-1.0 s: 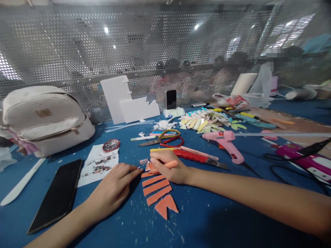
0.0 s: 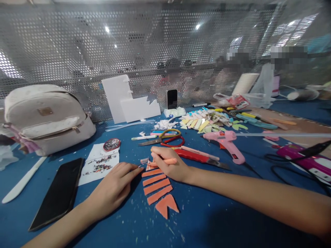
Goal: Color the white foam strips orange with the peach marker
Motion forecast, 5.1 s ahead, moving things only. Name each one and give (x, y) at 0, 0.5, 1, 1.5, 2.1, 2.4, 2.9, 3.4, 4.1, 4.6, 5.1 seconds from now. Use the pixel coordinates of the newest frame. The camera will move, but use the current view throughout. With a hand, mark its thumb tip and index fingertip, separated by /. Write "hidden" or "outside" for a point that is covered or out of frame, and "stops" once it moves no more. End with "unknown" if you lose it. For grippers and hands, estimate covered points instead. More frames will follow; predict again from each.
right hand: (152, 153)/(161, 161) (151, 155)/(162, 162) (149, 159)/(160, 165) (148, 160)/(159, 166) (151, 156)/(161, 162) (151, 155)/(162, 162) (150, 157)/(161, 163) (149, 157)/(159, 163) (149, 160)/(160, 165) (148, 162)/(159, 168) (151, 156)/(162, 163)

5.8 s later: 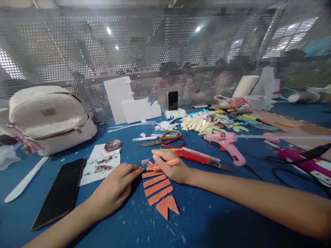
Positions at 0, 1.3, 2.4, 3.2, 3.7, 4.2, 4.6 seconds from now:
peach marker: (167, 163) (166, 164) (167, 163) (166, 156) (157, 160) (158, 178) (156, 179)
orange foam fish skeleton with ring: (158, 187) (157, 187) (157, 186) (156, 189) (152, 189) (148, 188) (148, 185)
left hand: (129, 179)/(147, 168) (129, 179)/(145, 170) (129, 179)/(146, 170) (136, 192)/(147, 188) unknown
right hand: (153, 155)/(164, 163) (152, 155)/(163, 163) (153, 154)/(163, 162) (157, 146)/(158, 154) (151, 159)/(142, 166) (150, 175)/(155, 180) (150, 174)/(157, 177)

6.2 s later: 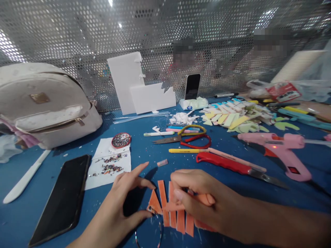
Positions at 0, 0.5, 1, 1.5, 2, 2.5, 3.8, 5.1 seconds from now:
left hand: (150, 207)/(145, 165) (150, 205)/(145, 165) (150, 205)/(147, 165) (151, 205)/(147, 165) (151, 207)/(147, 165) (153, 208)/(147, 166) (155, 212)/(148, 166) (155, 212)/(149, 167)
right hand: (171, 187)/(193, 200) (173, 186)/(193, 196) (173, 189)/(194, 201) (173, 191)/(195, 203) (172, 190)/(192, 201) (170, 190)/(188, 202) (167, 193)/(182, 205) (169, 190)/(186, 204)

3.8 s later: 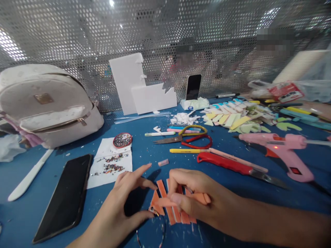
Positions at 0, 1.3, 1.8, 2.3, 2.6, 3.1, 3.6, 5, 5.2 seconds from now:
peach marker: (184, 200) (186, 200) (185, 197) (188, 202) (187, 199) (187, 201) (188, 207) (186, 200) (185, 203)
right hand: (168, 193)/(183, 204) (170, 190)/(187, 203) (171, 187)/(188, 201) (171, 185)/(188, 203) (169, 185)/(187, 204) (170, 189)/(186, 210) (172, 191)/(194, 209) (169, 191)/(187, 204) (169, 195)/(186, 209)

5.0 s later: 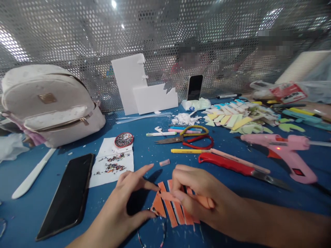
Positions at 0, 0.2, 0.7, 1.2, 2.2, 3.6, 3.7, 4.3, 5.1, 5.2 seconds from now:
peach marker: (187, 199) (187, 203) (185, 198) (186, 200) (188, 201) (184, 193) (185, 195) (190, 202) (191, 210) (193, 203)
left hand: (158, 211)/(152, 167) (154, 209)/(152, 165) (150, 206)/(151, 165) stops
right hand: (170, 190)/(188, 203) (171, 194)/(188, 209) (172, 188)/(185, 198) (172, 191)/(187, 206) (176, 189)/(191, 201) (173, 181)/(186, 192) (175, 181)/(189, 192) (177, 184)/(197, 199) (176, 192)/(199, 211) (177, 187)/(200, 203)

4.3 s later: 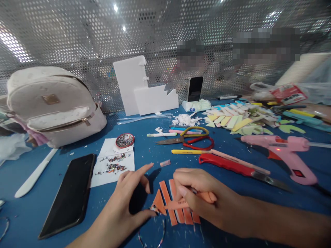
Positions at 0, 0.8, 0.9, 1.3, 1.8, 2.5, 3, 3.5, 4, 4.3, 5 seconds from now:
peach marker: (190, 202) (192, 209) (193, 203) (181, 209) (175, 215) (176, 216) (182, 217) (182, 217) (185, 221) stops
orange foam fish skeleton with ring: (177, 205) (176, 203) (177, 204) (167, 202) (161, 203) (159, 203) (163, 203) stops
left hand: (151, 205)/(152, 166) (151, 206)/(152, 166) (150, 204)/(150, 166) (144, 229)/(158, 228) outside/(158, 238) outside/(162, 243) outside/(163, 244) unknown
right hand: (178, 184)/(197, 199) (177, 192)/(199, 210) (178, 186)/(201, 203) (170, 196)/(188, 211) (165, 200)/(178, 219) (163, 205)/(175, 217) (168, 205)/(183, 222) (171, 205)/(185, 219) (170, 206)/(189, 219) (171, 206)/(189, 223) (171, 205)/(188, 223)

